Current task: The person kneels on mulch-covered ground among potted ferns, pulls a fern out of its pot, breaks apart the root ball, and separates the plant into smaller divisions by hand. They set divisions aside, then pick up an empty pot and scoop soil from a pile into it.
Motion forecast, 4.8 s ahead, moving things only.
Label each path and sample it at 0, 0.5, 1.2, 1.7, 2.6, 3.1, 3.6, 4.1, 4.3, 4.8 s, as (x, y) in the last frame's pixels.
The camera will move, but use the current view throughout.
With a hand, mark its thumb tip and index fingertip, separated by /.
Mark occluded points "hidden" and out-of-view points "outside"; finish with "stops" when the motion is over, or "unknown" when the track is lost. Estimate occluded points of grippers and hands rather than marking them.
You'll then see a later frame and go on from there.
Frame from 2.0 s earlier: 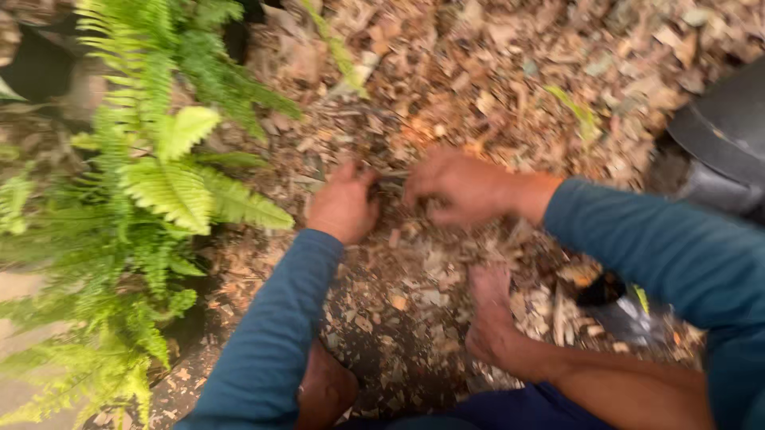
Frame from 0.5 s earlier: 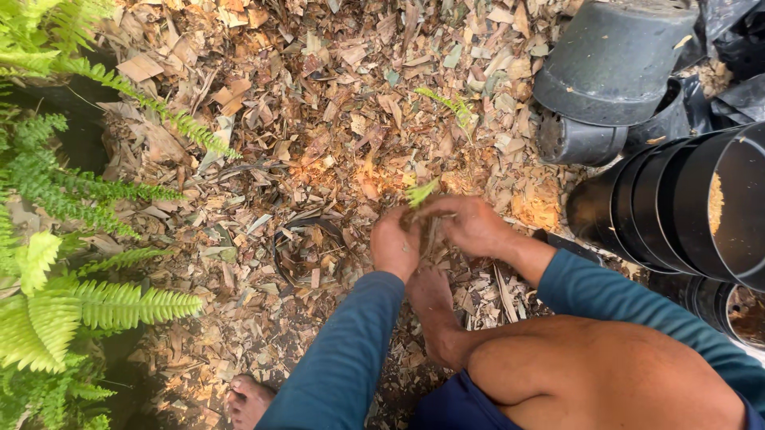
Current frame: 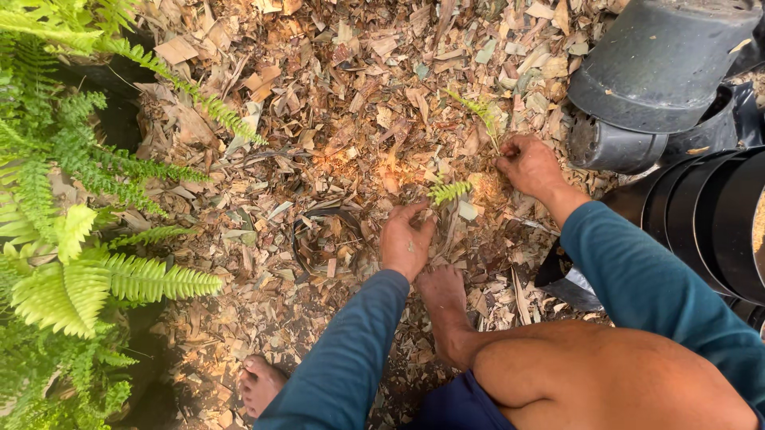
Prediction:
young fern sprig with long frond: (477, 112) (480, 135) (471, 123) (470, 148) (454, 180) (397, 163) (366, 147) (363, 91) (340, 65) (266, 93)
small yellow-green fern sprig: (448, 192) (417, 171) (399, 154) (421, 156) (429, 170) hidden hidden hidden hidden hidden
handful of dry leaf mulch: hidden hidden hidden hidden hidden hidden (464, 163) (435, 160) (417, 150) (390, 149)
left hand: (432, 220)/(425, 205) (419, 202)/(408, 192) (419, 187)/(410, 183) (431, 193)/(424, 192) (435, 206)/(424, 194) (419, 194)/(418, 192) (416, 181)/(416, 183) (422, 145)/(420, 148) (407, 129)/(404, 135) (349, 136)/(352, 145)
right hand: (498, 162)/(506, 152) (479, 180)/(491, 169) (453, 189)/(477, 176) (445, 198)/(472, 200) (455, 201)/(453, 194) (482, 177)/(474, 149) (477, 176)/(474, 161) (450, 198)/(450, 145) (439, 166)/(449, 152) (426, 173)/(423, 157)

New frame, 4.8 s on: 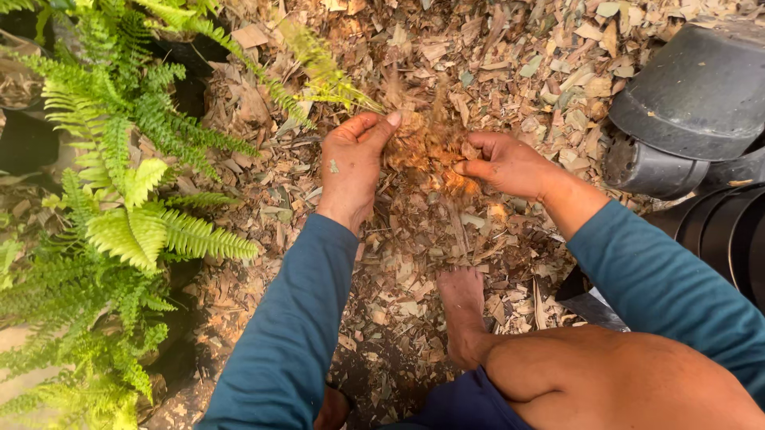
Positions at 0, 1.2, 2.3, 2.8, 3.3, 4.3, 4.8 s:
young fern sprig with long frond: (325, 74) (366, 236) (323, 234) (343, 232) (346, 231) (349, 231) (338, 239)
handful of dry leaf mulch: (428, 141) (354, 208) hidden hidden hidden hidden hidden
left hand: (396, 118)/(397, 127) (349, 240)/(345, 223) (352, 245)/(333, 247) (358, 237)/(354, 236) (357, 243)/(353, 235) (355, 243)/(342, 221) (349, 233)/(344, 227)
right hand: (459, 167)/(458, 153) (378, 235)/(370, 219) (604, 343)/(651, 343) (538, 304)/(550, 298) (383, 222)/(376, 212) (419, 198)/(411, 176) (387, 236)/(382, 220)

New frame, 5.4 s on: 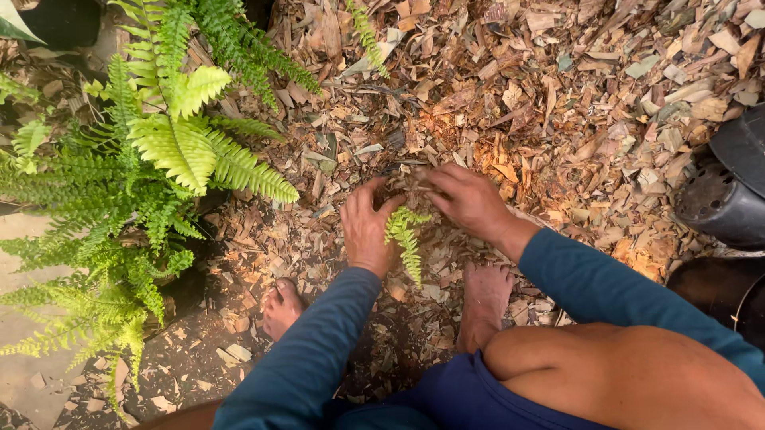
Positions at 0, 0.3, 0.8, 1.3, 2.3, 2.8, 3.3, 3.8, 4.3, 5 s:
young fern sprig with long frond: (404, 233) (409, 231) (402, 206) (402, 190) (417, 168) (416, 169) (429, 180) (417, 188) (388, 199) (400, 219)
black plastic planting bag: (404, 193) (406, 192) (407, 196) (410, 200) (419, 191) (420, 188) (423, 194) (417, 189) (408, 188) (407, 206)
left hand: (395, 231)/(402, 199) (385, 224)/(406, 194) (395, 212)/(395, 188) (400, 216)/(396, 193) (426, 200)/(412, 190) (411, 195)/(406, 187) (425, 198)/(414, 184) (396, 200)/(394, 175) (378, 195)/(382, 174) (381, 221)/(406, 177)
right hand: (427, 201)/(420, 178) (430, 194)/(409, 182) (449, 214)/(441, 198) (446, 216)/(443, 211) (498, 204)/(503, 182) (485, 219)/(471, 187) (458, 232)/(448, 213) (453, 185)/(453, 162) (469, 192)/(468, 161) (478, 247)/(470, 211)

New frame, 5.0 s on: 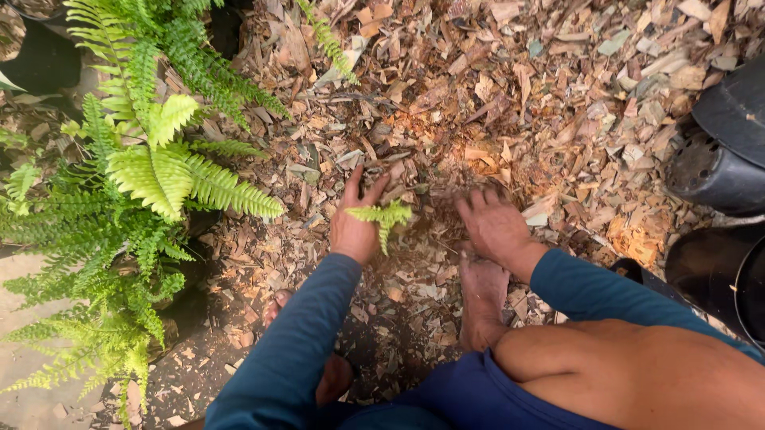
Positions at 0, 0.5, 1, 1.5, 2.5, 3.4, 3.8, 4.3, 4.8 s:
young fern sprig with long frond: (385, 219) (376, 188) (370, 186) (370, 187) (382, 171) (374, 172) (384, 176) (390, 190) (394, 166)
black plastic planting bag: (394, 205) (398, 199) (396, 199) (393, 200) (392, 188) (388, 197) (388, 199) (392, 197) (395, 189)
left hand: (366, 222)/(386, 176) (388, 213)/(376, 198) (378, 211)/(374, 202) (388, 208)/(377, 201) (384, 209)/(382, 198) (382, 211)/(376, 199) (398, 229)/(388, 212) (396, 239)/(394, 219) (390, 213)/(384, 206)
right hand: (467, 239)/(456, 204) (481, 208)/(470, 187) (459, 206)/(448, 177) (440, 231)/(421, 211) (416, 199)/(416, 175) (419, 224)/(414, 195) (420, 214)/(414, 204) (421, 226)/(419, 213) (420, 188)/(418, 177)

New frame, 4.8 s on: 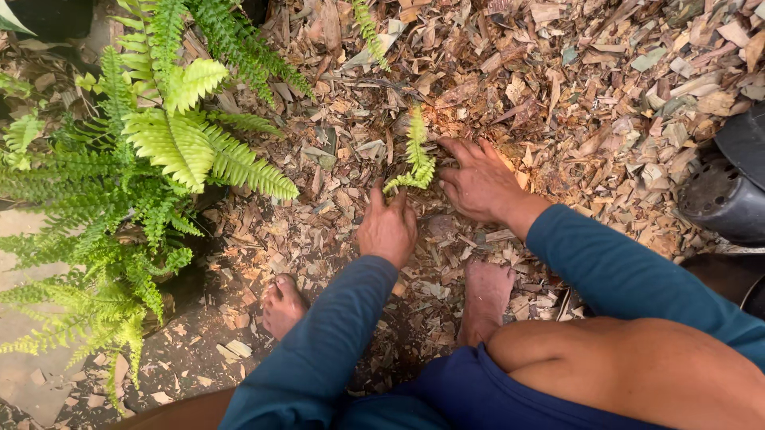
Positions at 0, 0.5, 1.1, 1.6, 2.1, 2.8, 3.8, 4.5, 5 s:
young fern sprig with long frond: (417, 161) (426, 178) (443, 167) (433, 186) (420, 186) (417, 173) (417, 187) (404, 187) (423, 180)
black plastic planting bag: (416, 185) (416, 179) (428, 173) (422, 184) (418, 180) (417, 184) (420, 194) (409, 187) (418, 185)
left hand: (408, 209)/(401, 201) (396, 168)/(394, 151) (409, 168)/(420, 147) (407, 202)/(413, 174) (408, 195)/(415, 173) (420, 213)/(408, 183) (430, 219)/(421, 184) (414, 217)/(402, 208) (426, 216)/(410, 204)
right hand: (443, 187)/(441, 176) (446, 184)/(442, 163) (456, 186)/(449, 164) (440, 211)/(442, 181) (441, 194)/(433, 176) (468, 238)/(466, 190) (448, 216)/(440, 198) (491, 192)/(487, 173) (453, 191)/(459, 171)

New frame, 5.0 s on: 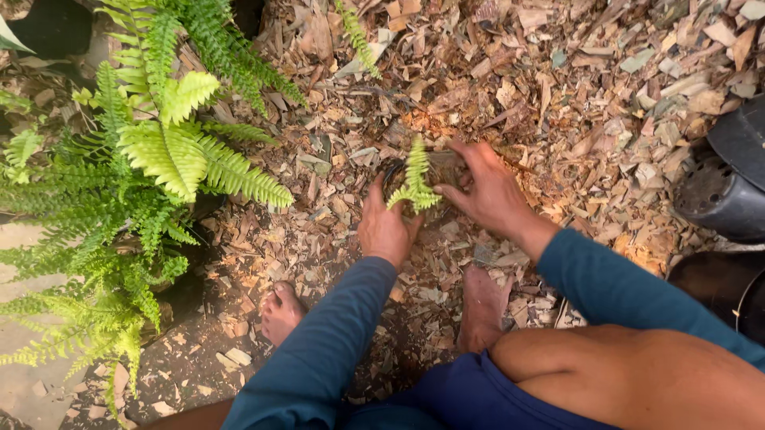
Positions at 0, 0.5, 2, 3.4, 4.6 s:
young fern sprig with long frond: (416, 183) (401, 180) (410, 187) (411, 186) outside
black plastic planting bag: (411, 188) (404, 193) (414, 188) (421, 196) (11, 256)
left hand: (420, 218)/(404, 207) (395, 224)/(382, 206) (400, 212)/(405, 197) (402, 215)/(385, 224) (48, 291)/(25, 286)
right hand: (446, 192)/(451, 173) (465, 224)/(450, 203) (446, 196)/(440, 181) (450, 188)/(452, 167) (507, 139)/(502, 108)

